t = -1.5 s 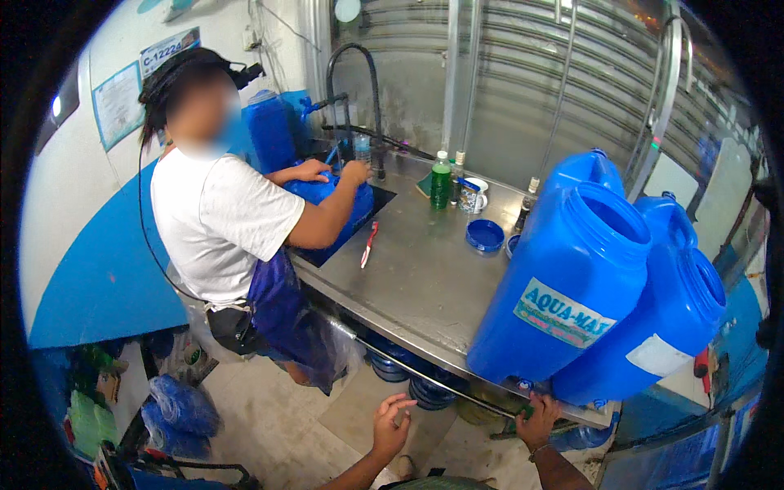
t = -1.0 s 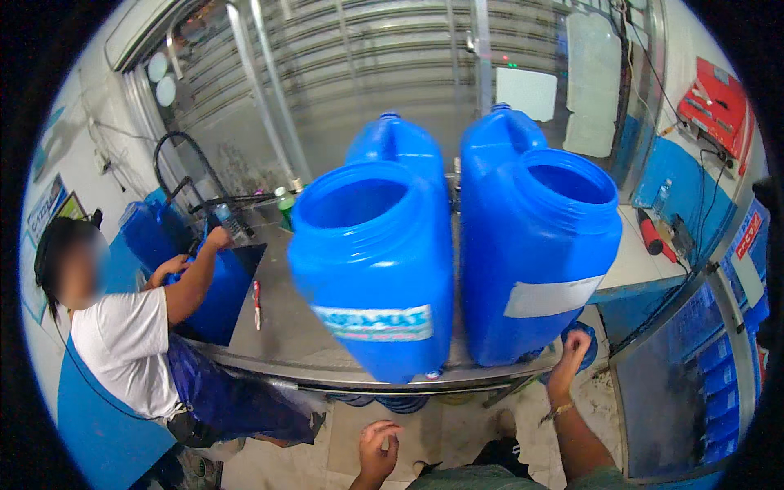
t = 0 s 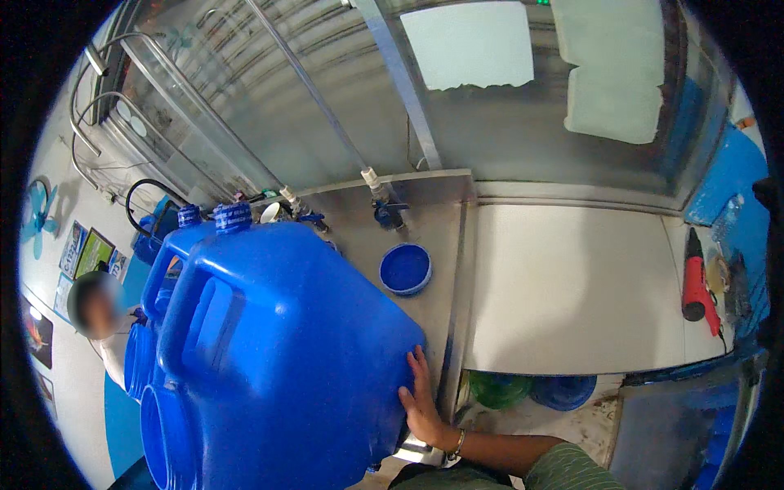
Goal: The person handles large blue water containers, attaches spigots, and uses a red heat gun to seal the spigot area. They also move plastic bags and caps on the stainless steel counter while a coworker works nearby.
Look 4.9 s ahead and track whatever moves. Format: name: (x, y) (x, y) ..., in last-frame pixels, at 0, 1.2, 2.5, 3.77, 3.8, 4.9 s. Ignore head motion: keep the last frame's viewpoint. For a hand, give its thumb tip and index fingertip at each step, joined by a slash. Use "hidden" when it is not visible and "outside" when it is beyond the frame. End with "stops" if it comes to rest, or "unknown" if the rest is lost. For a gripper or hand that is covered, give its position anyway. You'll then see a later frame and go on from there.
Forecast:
blue water container with plain white label: (282, 355) (276, 401) (347, 338) (263, 434) (264, 435) (257, 420)
blue Aqua-Max water container: (157, 294) (157, 294) (218, 328) (253, 340) stops
left hand: (255, 426)/(241, 426) (163, 419)/(142, 426) (314, 409)/(262, 390) (323, 407)/(280, 379) stops
right hand: (399, 388)/(409, 355) (332, 290)/(323, 284) (474, 253)/(451, 225) outside outside (517, 418)/(521, 369)

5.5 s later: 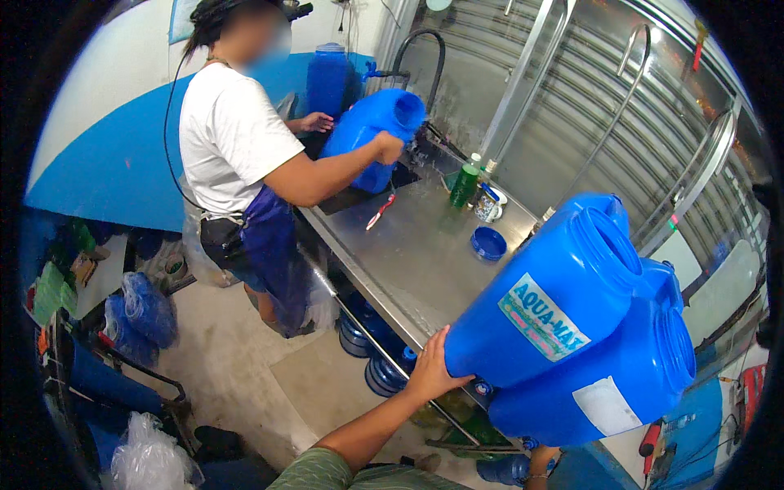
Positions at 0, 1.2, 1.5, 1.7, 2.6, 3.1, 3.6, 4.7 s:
blue Aqua-Max container with red-and-white spigot: (371, 138) (371, 138) (371, 138) (371, 138) (371, 138) (475, 219) (463, 221) (457, 184)
left hand: (472, 377)/(444, 324) (496, 384)/(489, 337) (489, 378)/(478, 333) (476, 366)/(461, 321) (431, 334)/(402, 298) (438, 326)/(423, 315) (406, 321)/(400, 311) (385, 316)/(364, 259)
right hand: (547, 429)/(552, 422) (521, 394)/(529, 380) (528, 404)/(538, 387) (526, 401)/(535, 385) (541, 440)/(544, 434) (536, 437)/(543, 432) (531, 431)/(537, 423) (384, 308)/(448, 301)

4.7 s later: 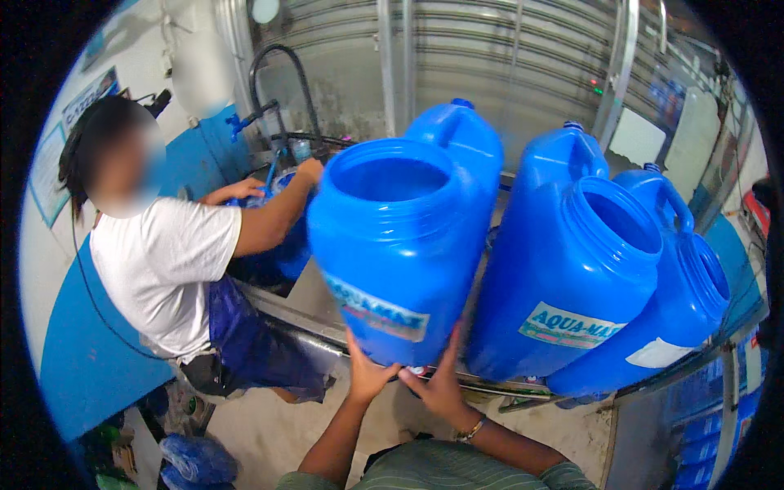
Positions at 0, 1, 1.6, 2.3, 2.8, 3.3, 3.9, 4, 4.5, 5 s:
blue Aqua-Max container with red-and-white spigot: (404, 245) (354, 229) (370, 227) (423, 238) (423, 245) stops
left hand: (400, 364)/(346, 326) (371, 371)/(319, 339) (381, 366)/(330, 333) (416, 371)/(364, 336) (417, 381)/(380, 361) (402, 416)/(370, 410) (388, 408)/(379, 398) (389, 403)/(383, 393) (426, 400)/(425, 390) (406, 406)/(402, 396)
right hand: (400, 374)/(452, 324) (454, 242)/(458, 234) (462, 254)/(468, 244) (462, 396)/(468, 375) (490, 411)/(486, 404) (491, 427)/(482, 424) (461, 427)/(452, 419) (463, 427)/(455, 417) (489, 427)/(483, 417) (473, 419)/(465, 414)

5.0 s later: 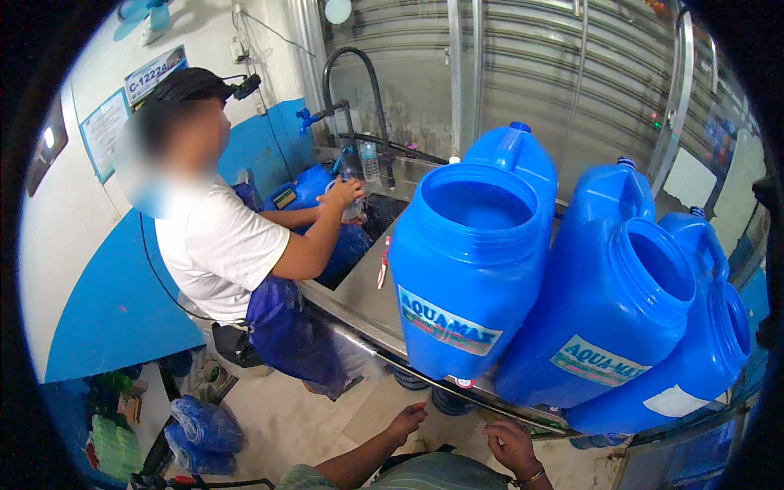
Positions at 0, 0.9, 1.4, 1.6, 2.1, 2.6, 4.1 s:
left hand: (427, 414)/(425, 404) (452, 428)/(452, 413) (537, 477)/(542, 466) (596, 477)/(599, 467) (716, 407)/(726, 394) (735, 390)/(735, 389) outside
right hand: (487, 437)/(481, 431) (523, 444)/(519, 441) outside/(639, 487) outside/(667, 486) outside outside outside

